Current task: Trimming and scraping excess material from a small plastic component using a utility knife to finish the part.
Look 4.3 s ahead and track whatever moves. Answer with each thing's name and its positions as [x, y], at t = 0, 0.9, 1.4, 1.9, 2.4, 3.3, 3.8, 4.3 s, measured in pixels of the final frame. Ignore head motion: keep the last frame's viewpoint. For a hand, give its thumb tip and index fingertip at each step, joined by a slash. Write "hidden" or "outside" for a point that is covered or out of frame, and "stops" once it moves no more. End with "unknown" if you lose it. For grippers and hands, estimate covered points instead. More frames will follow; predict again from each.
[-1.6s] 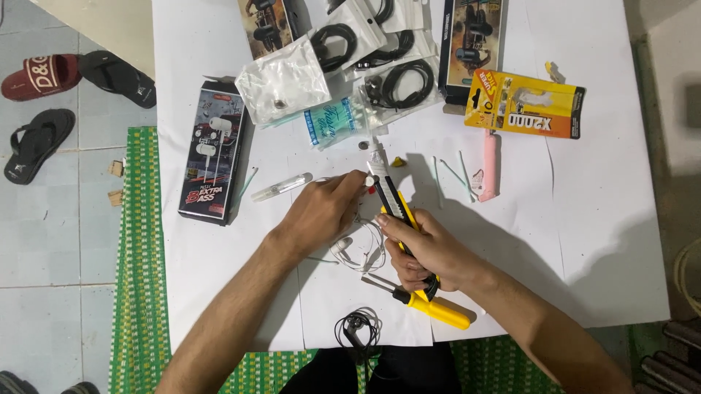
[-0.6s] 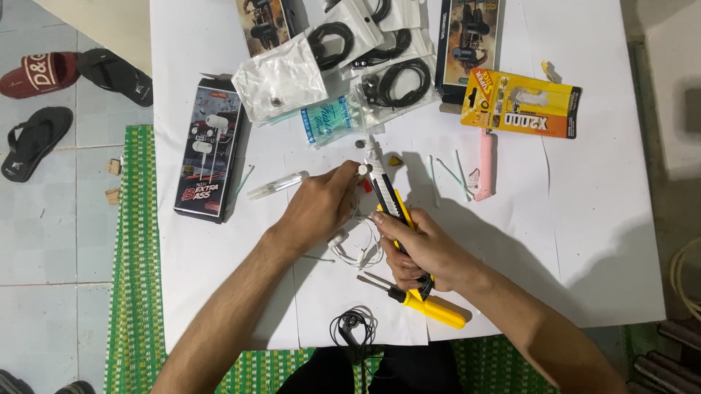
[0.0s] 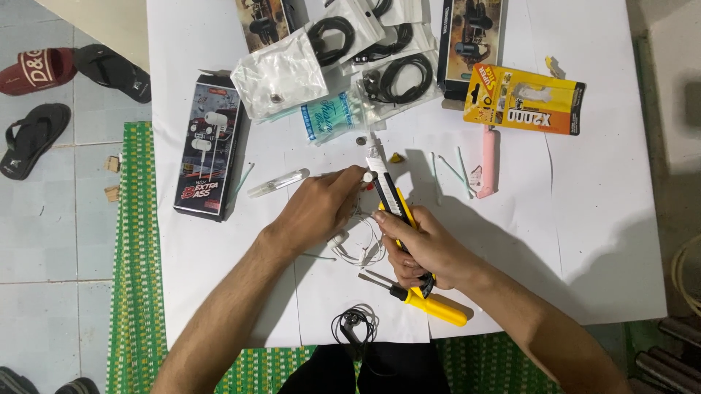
yellow and black utility knife: [394, 210] [396, 223] [396, 222] [392, 226] [389, 227] [396, 220] [391, 228] [387, 237]
white wired earphones: [356, 235] [355, 234] [355, 234] [351, 235] [346, 236] [348, 232] [341, 235] [333, 239]
left hand: [355, 189]/[362, 187] [357, 197]/[373, 182] [357, 196]/[376, 190] [347, 195]/[365, 193] [342, 200]/[361, 197] [356, 198]/[367, 188] [345, 204]/[361, 196] [337, 217]/[355, 209]
right hand: [378, 210]/[400, 243] [377, 227]/[395, 259] [379, 228]/[393, 255] [375, 233]/[395, 264] [372, 236]/[397, 269] [378, 228]/[406, 269] [377, 239]/[394, 261] [374, 249]/[388, 268]

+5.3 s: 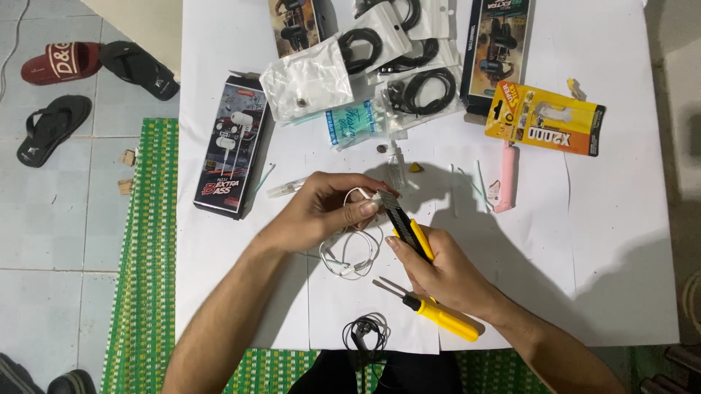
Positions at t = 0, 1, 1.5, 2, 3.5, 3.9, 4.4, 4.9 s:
yellow and black utility knife: [409, 233] [405, 242] [406, 240] [412, 232] [422, 221] [424, 219] [429, 217] [413, 223]
white wired earphones: [353, 239] [351, 238] [352, 239] [358, 239] [367, 233] [371, 234] [369, 232] [363, 230]
left hand: [374, 212]/[387, 199] [367, 215]/[373, 221] [370, 214]/[377, 216] [382, 211]/[387, 193] [392, 229]/[383, 241] [391, 233]/[386, 237] [385, 222]/[393, 227] [363, 203]/[383, 220]
right hand: [394, 246]/[405, 267] [392, 250]/[402, 269] [393, 247]/[406, 271] [397, 240]/[409, 264] [405, 218]/[420, 259] [406, 217]/[414, 253] [411, 216]/[426, 263] [400, 232]/[423, 275]

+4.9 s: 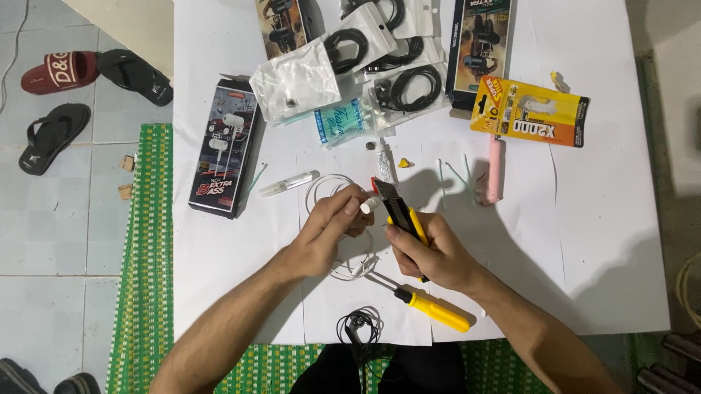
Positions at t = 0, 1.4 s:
yellow and black utility knife: [402, 220] [419, 212]
left hand: [352, 202]/[372, 218] [368, 207]/[383, 224]
right hand: [389, 229]/[414, 271] [397, 229]/[399, 227]

